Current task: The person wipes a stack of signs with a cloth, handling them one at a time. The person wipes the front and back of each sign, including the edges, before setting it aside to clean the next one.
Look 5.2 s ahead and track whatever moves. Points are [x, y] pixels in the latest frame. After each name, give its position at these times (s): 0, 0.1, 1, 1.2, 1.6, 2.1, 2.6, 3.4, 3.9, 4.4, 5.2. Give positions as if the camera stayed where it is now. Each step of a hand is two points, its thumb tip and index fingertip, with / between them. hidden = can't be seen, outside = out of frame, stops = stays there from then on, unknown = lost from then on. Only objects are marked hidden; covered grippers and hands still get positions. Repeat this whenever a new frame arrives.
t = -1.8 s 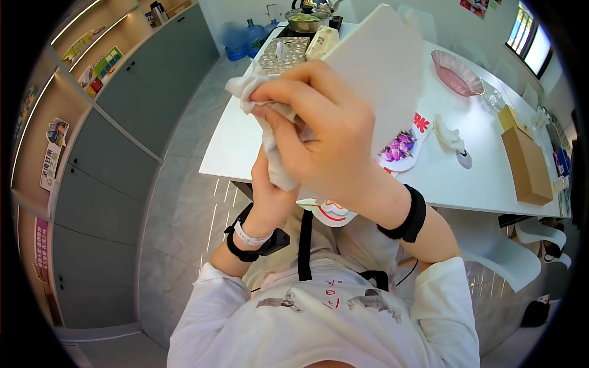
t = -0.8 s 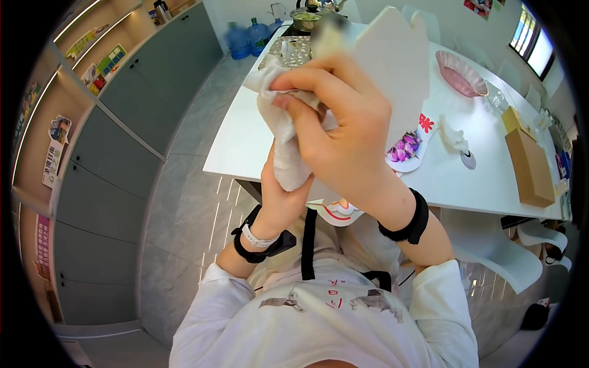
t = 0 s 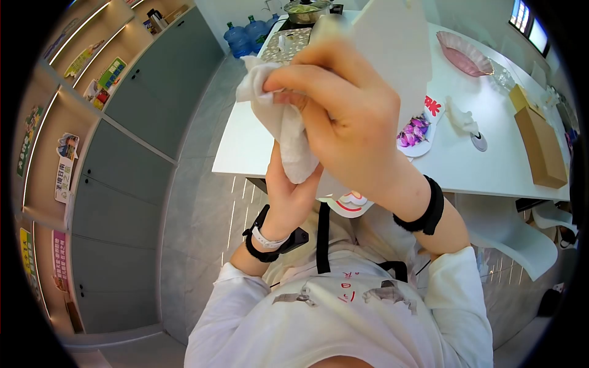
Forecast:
large white cutout sign: [388, 78] [389, 76] [395, 72] [384, 83] [375, 81] [413, 105] [374, 103] [357, 109] [360, 146] [370, 143] hidden
crumpled white wiping cloth: [280, 110] [295, 113] [291, 106] [270, 128] [303, 173] [282, 134] [383, 72] [416, 51] [419, 127] [405, 173] [416, 166]
left hand: [322, 167]/[296, 115] [318, 166]/[294, 114] [328, 163]/[299, 115] [328, 170]/[302, 118] [275, 170]/[290, 111] [256, 142]/[284, 122] [253, 134]/[264, 118] [252, 142]/[257, 125] [283, 142]/[265, 116] [340, 198]/[348, 167] unknown
right hand: [308, 87]/[286, 81] [321, 88]/[300, 81] [323, 83]/[293, 73] [294, 120]/[269, 115] [319, 163]/[306, 158] [301, 167]/[288, 140] [397, 117]/[382, 81] [406, 86]/[420, 50] [425, 138]/[419, 120] [429, 184]/[408, 169] [430, 186]/[419, 175]

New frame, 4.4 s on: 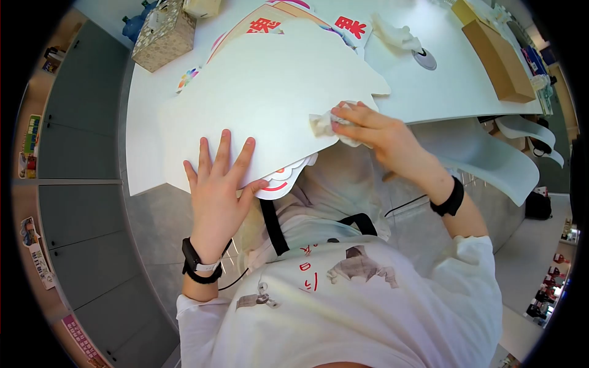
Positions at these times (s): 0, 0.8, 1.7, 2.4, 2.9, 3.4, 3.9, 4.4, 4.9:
large white cutout sign: [271, 99] hidden [271, 105] [267, 110] [265, 115] [265, 112] [257, 118] [249, 126] [242, 130]
crumpled white wiping cloth: [331, 124] [343, 111] [352, 125] [354, 124] [337, 126] [376, 100] [327, 128] [300, 145] [321, 139]
right hand: [369, 129]/[333, 118] [370, 133]/[350, 122] [371, 133]/[351, 126] [371, 133]/[353, 123] [354, 134]/[335, 125] [393, 93]/[377, 87] [343, 146]/[327, 133] [326, 160]/[302, 149] [344, 156]/[323, 146]

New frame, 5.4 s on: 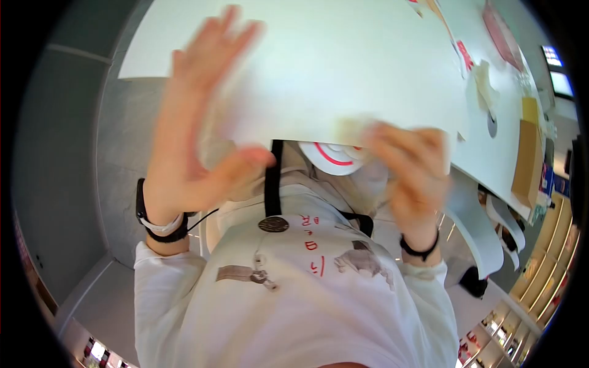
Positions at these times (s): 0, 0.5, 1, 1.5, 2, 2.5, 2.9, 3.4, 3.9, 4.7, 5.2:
large white cutout sign: [336, 55] [306, 61] [295, 64] [288, 63] [280, 66] [301, 58] [357, 54] [409, 40] [418, 18] outside [417, 1]
crumpled white wiping cloth: [355, 131] [386, 109] [260, 131] [230, 132] [243, 140] [357, 147] [468, 123] [362, 68] [365, 94] [189, 129] [255, 113]
left hand: [261, 125]/[247, 35] [204, 108]/[220, 131] [222, 104]/[223, 140] [225, 102]/[230, 134] [225, 107]/[229, 137] [221, 122]/[238, 127] [261, 164]/[256, 75] [319, 195]/[332, 95] [309, 189]/[320, 95] [307, 177]/[321, 113] [303, 200]/[327, 127]
right hand: [391, 164]/[372, 135] [398, 146]/[385, 114] [297, 166]/[261, 142] [268, 162]/[231, 145] [285, 161]/[250, 146] [395, 152]/[368, 111] [465, 136]/[492, 105] [346, 189]/[352, 109] [326, 250]/[338, 138] [292, 174]/[230, 137] [349, 138]/[325, 88]

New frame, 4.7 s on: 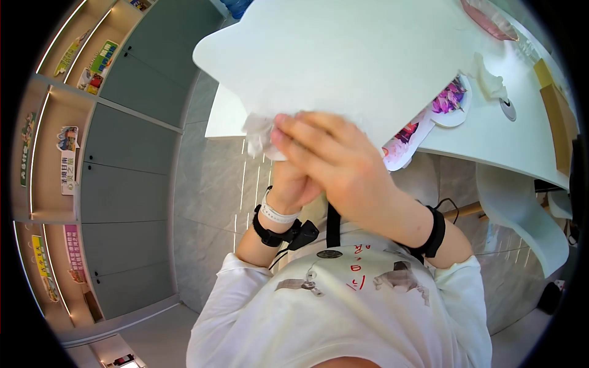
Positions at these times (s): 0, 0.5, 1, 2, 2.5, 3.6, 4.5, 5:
large white cutout sign: [341, 51] [344, 53] [362, 49] [363, 46] [341, 49] [314, 47] [315, 55] [311, 63]
crumpled white wiping cloth: [262, 134] [288, 129] [286, 98] [267, 117] [352, 151] [362, 132] [360, 135] [376, 114]
left hand: [331, 172]/[329, 132] [326, 180]/[329, 135] [342, 170]/[340, 133] [362, 153]/[343, 106] [246, 146]/[308, 94] [238, 179]/[321, 106] [232, 188]/[324, 112] [241, 184]/[331, 103]
right hand: [312, 158]/[277, 134] [338, 136]/[309, 111] [328, 100]/[293, 80] [296, 131]/[270, 117] [368, 162]/[363, 154] [382, 145]/[364, 126] [379, 149]/[358, 133] [394, 126]/[378, 98]

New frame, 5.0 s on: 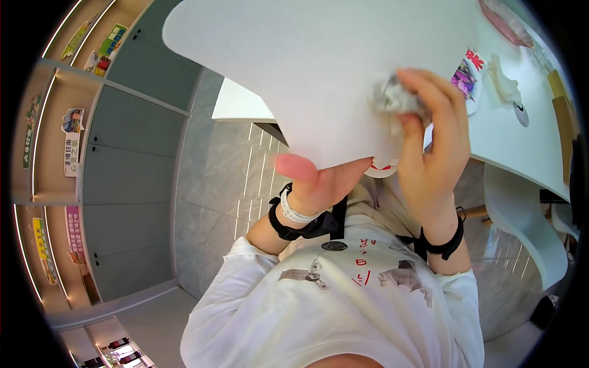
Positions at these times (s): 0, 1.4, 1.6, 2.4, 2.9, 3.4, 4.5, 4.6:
large white cutout sign: [331, 41] [402, 23] [406, 21] [392, 73] [396, 90] [385, 89] [384, 95] [386, 96]
crumpled white wiping cloth: [396, 101] [519, 105] [518, 116] [489, 162] [492, 161] [437, 129] [431, 154] [428, 153]
left hand: [248, 165]/[350, 85] [215, 108]/[239, 78] [199, 110]/[234, 69] [314, 104]/[305, 75] [360, 136]/[364, 100] [398, 156]/[409, 123] [394, 157]/[410, 124] [392, 156]/[410, 124]
right hand: [413, 115]/[399, 84] [524, 111]/[530, 94] [525, 113]/[529, 101] [501, 181]/[501, 159] [498, 161]/[502, 149] [442, 133]/[442, 123] [438, 163]/[434, 149] [445, 160]/[433, 146]

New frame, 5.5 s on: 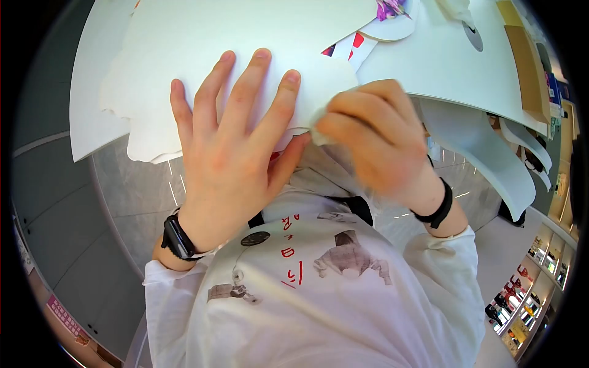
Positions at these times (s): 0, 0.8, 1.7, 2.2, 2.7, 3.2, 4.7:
large white cutout sign: [239, 41] [244, 37] [249, 37] [251, 37] [256, 38] [249, 37] outside
crumpled white wiping cloth: [321, 129] [352, 64] [336, 85] [346, 79] [361, 104] [357, 109] outside
right hand: [344, 134]/[335, 117] [380, 82]/[366, 51] [350, 91]/[352, 80] [355, 81]/[357, 70] [361, 108]/[369, 99] [354, 123]/[360, 113] outside

